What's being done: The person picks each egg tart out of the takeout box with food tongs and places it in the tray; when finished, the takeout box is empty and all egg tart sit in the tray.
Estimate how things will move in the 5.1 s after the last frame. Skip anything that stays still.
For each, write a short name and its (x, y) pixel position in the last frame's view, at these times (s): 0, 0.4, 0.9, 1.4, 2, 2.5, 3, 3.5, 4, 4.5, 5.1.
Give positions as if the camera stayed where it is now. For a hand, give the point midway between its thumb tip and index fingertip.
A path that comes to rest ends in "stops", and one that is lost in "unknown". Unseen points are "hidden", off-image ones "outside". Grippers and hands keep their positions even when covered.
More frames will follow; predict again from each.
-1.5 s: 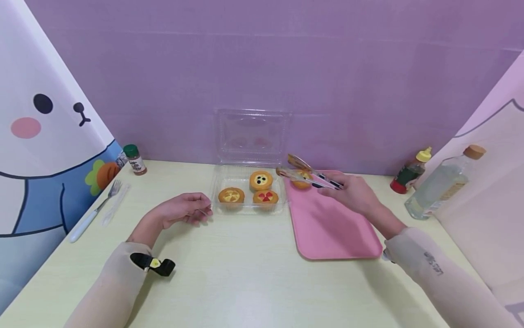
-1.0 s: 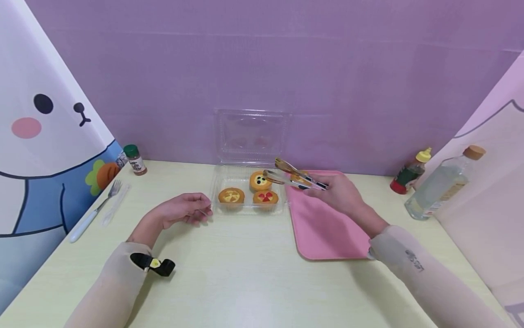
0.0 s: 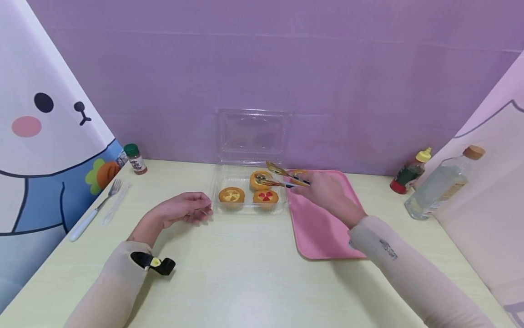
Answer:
metal food tongs: (287, 179) (285, 178) (283, 180) (279, 182) (279, 180) (281, 177) (284, 174) (289, 171) (302, 171) (327, 172) (341, 174)
egg tart with dark berries: (261, 180) (261, 180) (261, 180) (256, 180) (258, 178) (260, 176) (262, 172) (266, 168) (278, 165) (301, 165) (318, 165)
right hand: (288, 183) (288, 183) (287, 184) (285, 185) (286, 183) (289, 183) (293, 185) (300, 178) (312, 179) (337, 181) (353, 184)

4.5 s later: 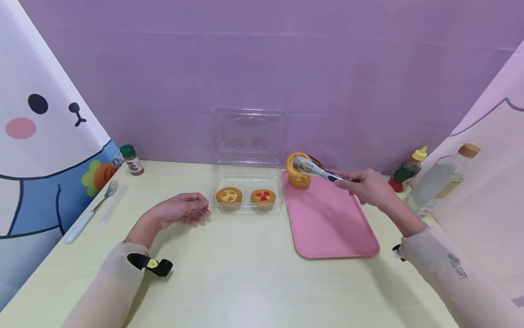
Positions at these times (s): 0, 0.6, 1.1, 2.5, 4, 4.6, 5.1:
metal food tongs: (323, 171) (338, 173) (348, 177) (344, 185) (345, 184) (349, 180) (343, 164)
egg tart with dark berries: (298, 165) (314, 165) (325, 169) (324, 180) stops
right hand: (334, 180) (350, 183) (359, 188) (357, 196) (357, 194) (359, 189) (354, 176)

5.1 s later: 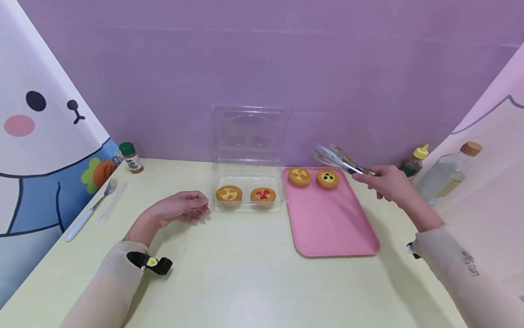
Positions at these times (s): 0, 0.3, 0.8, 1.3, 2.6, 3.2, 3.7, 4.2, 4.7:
metal food tongs: (344, 162) (321, 165) (277, 182) (260, 189) (249, 191) (250, 191) (251, 189) (253, 187) (260, 182)
egg tart with yellow fruit: (228, 194) (228, 194) (228, 194) (228, 194) (226, 193) (226, 193) (227, 191) (229, 188) (235, 182)
right hand: (355, 174) (330, 177) (287, 188) (270, 195) (260, 195) (260, 195) (263, 195) (266, 191) (273, 189)

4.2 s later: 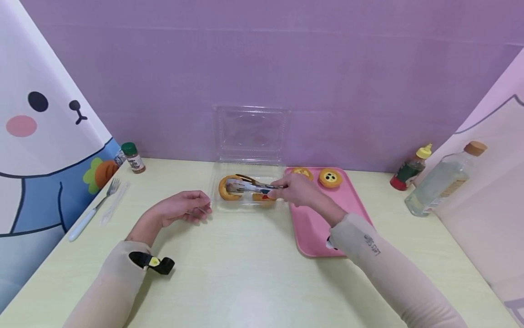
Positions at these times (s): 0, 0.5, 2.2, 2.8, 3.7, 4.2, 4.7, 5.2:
metal food tongs: (255, 187) (262, 182) (313, 181) (331, 182) (334, 199) (331, 202) stops
egg tart with yellow fruit: (231, 188) (237, 182) (284, 176) (302, 177) (307, 195) stops
right hand: (268, 191) (275, 189) (327, 192) (346, 195) (348, 210) stops

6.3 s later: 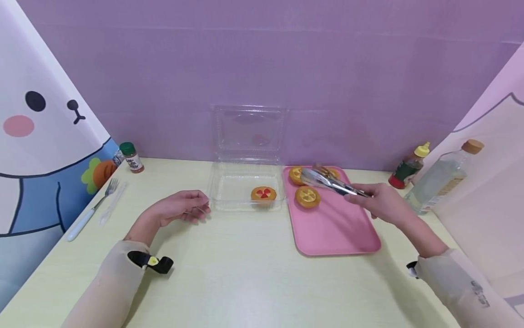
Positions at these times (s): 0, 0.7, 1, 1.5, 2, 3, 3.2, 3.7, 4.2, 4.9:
metal food tongs: (336, 184) (302, 181) (294, 184) (290, 185) (287, 187) (283, 189) (283, 190) (281, 189) (283, 189) (289, 182)
egg tart with red fruit: (264, 194) (264, 194) (264, 194) (264, 194) (261, 193) (260, 194) (260, 194) (258, 193) (258, 191) (262, 182)
right hand: (345, 193) (312, 187) (304, 190) (298, 188) (295, 191) (294, 194) (293, 193) (292, 194) (294, 197) (300, 190)

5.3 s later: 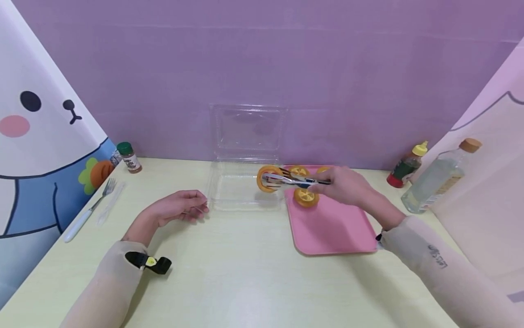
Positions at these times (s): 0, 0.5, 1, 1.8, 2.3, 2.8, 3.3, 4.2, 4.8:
metal food tongs: (296, 179) (312, 178) (331, 178) (356, 189) (357, 198) (356, 200) (357, 199) (361, 194) (361, 196)
egg tart with red fruit: (269, 179) (284, 176) (305, 174) (330, 185) (331, 196) stops
right hand: (308, 188) (325, 185) (345, 185) (372, 201) (373, 209) (372, 210) (373, 207) stops

